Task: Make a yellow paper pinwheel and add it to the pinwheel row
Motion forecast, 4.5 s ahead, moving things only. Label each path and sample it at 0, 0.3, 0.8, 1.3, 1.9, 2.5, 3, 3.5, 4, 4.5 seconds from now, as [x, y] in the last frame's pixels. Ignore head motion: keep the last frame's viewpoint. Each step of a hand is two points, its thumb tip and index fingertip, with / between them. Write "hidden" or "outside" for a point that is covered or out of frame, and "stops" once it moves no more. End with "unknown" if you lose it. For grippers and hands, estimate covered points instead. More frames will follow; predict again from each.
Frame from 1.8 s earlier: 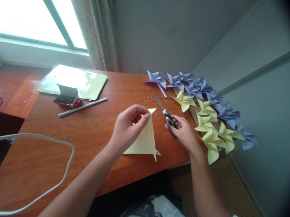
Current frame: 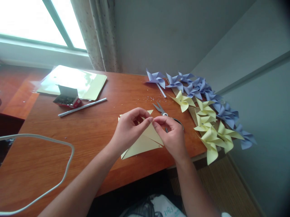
yellow paper square with diagonal cuts: [143, 137] [143, 137] [143, 137] [143, 137] [143, 134] [151, 131] [150, 123] [149, 125] [145, 139] [143, 134]
left hand: [154, 120]/[150, 120] [152, 119]/[152, 119] [154, 120]/[151, 122] [155, 121]/[153, 125] [145, 113]/[144, 117] [141, 107]/[138, 104] [142, 108]/[142, 109] [144, 111]/[140, 115] [146, 119]/[143, 122] [146, 115]/[146, 109]
right hand: [153, 123]/[152, 122] [155, 122]/[154, 122] [154, 124]/[153, 124] [156, 121]/[155, 125] [159, 121]/[160, 123] [177, 119]/[176, 119] [176, 116]/[175, 117] [178, 108]/[175, 108] [149, 117]/[146, 117] [148, 114]/[147, 114]

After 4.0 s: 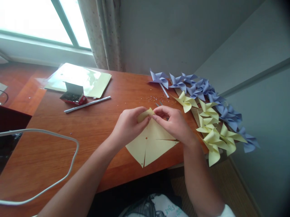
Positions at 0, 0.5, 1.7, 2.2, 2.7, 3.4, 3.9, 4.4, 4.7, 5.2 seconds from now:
yellow paper square with diagonal cuts: [149, 137] [146, 133] [146, 136] [145, 135] stops
left hand: [149, 118]/[146, 121] [150, 114]/[150, 108] [154, 113]/[153, 116] [155, 113]/[153, 117] [155, 113]/[152, 116] [154, 113]/[151, 115] [153, 113]/[150, 115] [152, 115]/[151, 117] stops
right hand: [153, 116]/[150, 116] [152, 113]/[151, 113] [154, 114]/[150, 114] [155, 112]/[153, 110] [154, 112]/[152, 114] stops

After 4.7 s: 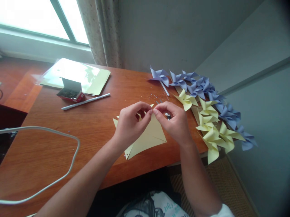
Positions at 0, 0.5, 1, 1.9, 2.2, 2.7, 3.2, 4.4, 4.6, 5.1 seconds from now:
yellow paper square with diagonal cuts: [143, 133] [143, 133] [145, 133] [146, 133] [148, 131] [149, 131] [148, 130] [151, 129] stops

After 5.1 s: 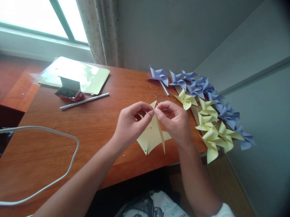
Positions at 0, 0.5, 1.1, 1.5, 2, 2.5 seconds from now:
black and white scissors: [168, 116] [168, 116] [175, 112] [176, 116] stops
right hand: [156, 111]/[155, 112] [175, 119]/[174, 112] [176, 123]/[178, 114] [170, 131]/[175, 110] stops

